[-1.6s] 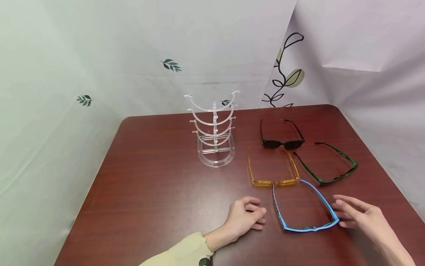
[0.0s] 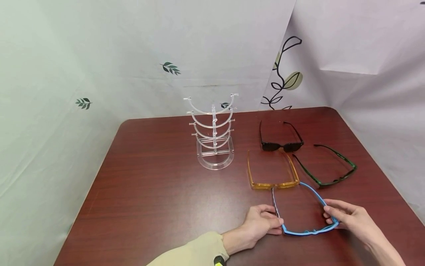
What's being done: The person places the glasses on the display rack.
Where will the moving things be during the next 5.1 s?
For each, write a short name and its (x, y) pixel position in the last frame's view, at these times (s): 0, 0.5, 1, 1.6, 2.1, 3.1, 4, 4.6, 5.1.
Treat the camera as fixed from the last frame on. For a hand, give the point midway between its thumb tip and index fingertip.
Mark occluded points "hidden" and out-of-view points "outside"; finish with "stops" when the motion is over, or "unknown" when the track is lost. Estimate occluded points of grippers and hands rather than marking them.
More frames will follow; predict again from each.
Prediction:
blue-framed sunglasses: (311, 232) (312, 234) (315, 238) (316, 243) (317, 245) (303, 238) (284, 226) (271, 216) (263, 211)
left hand: (280, 220) (282, 222) (284, 227) (285, 231) (284, 229) (269, 219) (251, 207) (240, 198) (233, 193)
right hand: (325, 208) (324, 209) (329, 214) (332, 218) (334, 221) (325, 215) (306, 203) (292, 193) (284, 188)

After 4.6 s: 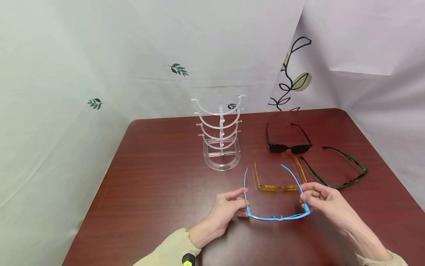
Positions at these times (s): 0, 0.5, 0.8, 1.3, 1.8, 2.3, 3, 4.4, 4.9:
blue-framed sunglasses: (278, 218) (270, 213) (265, 210) (259, 206) (251, 201) (243, 194) (236, 186) (229, 172) (227, 167)
left hand: (247, 199) (239, 194) (235, 192) (228, 190) (221, 186) (214, 180) (207, 174) (201, 163) (199, 158)
right hand: (300, 195) (291, 191) (287, 188) (279, 184) (270, 179) (263, 174) (255, 166) (246, 154) (243, 149)

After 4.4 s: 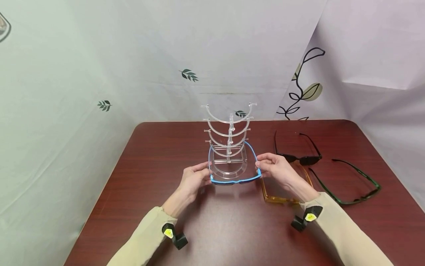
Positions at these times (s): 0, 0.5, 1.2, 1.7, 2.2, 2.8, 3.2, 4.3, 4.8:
blue-framed sunglasses: (236, 181) (234, 176) (231, 170) (230, 164) (230, 161) stops
left hand: (207, 170) (206, 165) (205, 159) (205, 155) (204, 152) stops
right hand: (254, 163) (251, 158) (248, 152) (248, 150) (246, 147) stops

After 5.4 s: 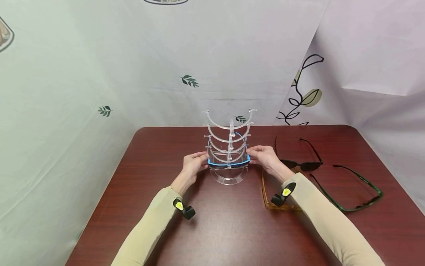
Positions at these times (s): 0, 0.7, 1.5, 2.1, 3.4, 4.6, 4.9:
left hand: (205, 155) (197, 162) (205, 178) (220, 185) (247, 190) (261, 192) (263, 192)
right hand: (245, 151) (255, 151) (277, 163) (298, 174) (320, 189) (315, 191) (313, 191)

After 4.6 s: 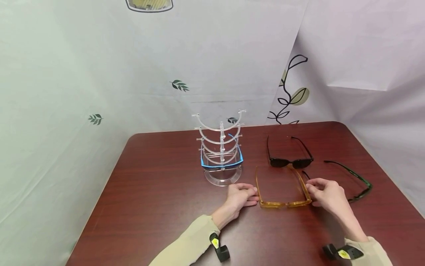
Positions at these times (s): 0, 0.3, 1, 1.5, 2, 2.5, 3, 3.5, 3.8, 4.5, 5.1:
amber-framed glasses: (285, 205) (285, 204) (286, 205) (286, 206) (285, 207) (286, 208) (287, 208) (286, 208) (284, 209) (280, 212) (276, 214)
left hand: (255, 192) (257, 192) (258, 192) (257, 191) (257, 190) (257, 190) (257, 191) (255, 189) (253, 189) (247, 192) (242, 193)
right hand: (307, 187) (305, 188) (305, 188) (307, 189) (307, 190) (308, 192) (308, 194) (307, 194) (306, 193) (302, 194) (298, 193)

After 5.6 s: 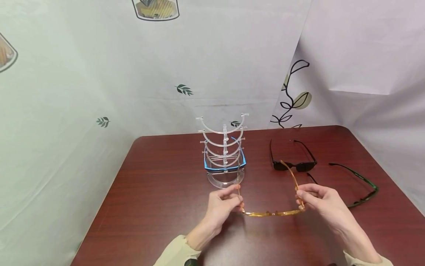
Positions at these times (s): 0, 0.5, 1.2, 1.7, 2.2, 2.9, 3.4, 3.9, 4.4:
amber-framed glasses: (273, 214) (266, 212) (259, 209) (253, 204) (246, 198) (240, 189) (236, 182) (233, 177) (230, 173)
left hand: (240, 195) (233, 195) (227, 192) (220, 189) (215, 183) (208, 174) (204, 168) (202, 165) (201, 161)
right hand: (296, 194) (289, 192) (282, 187) (275, 184) (269, 178) (261, 169) (256, 163) (252, 159) (249, 155)

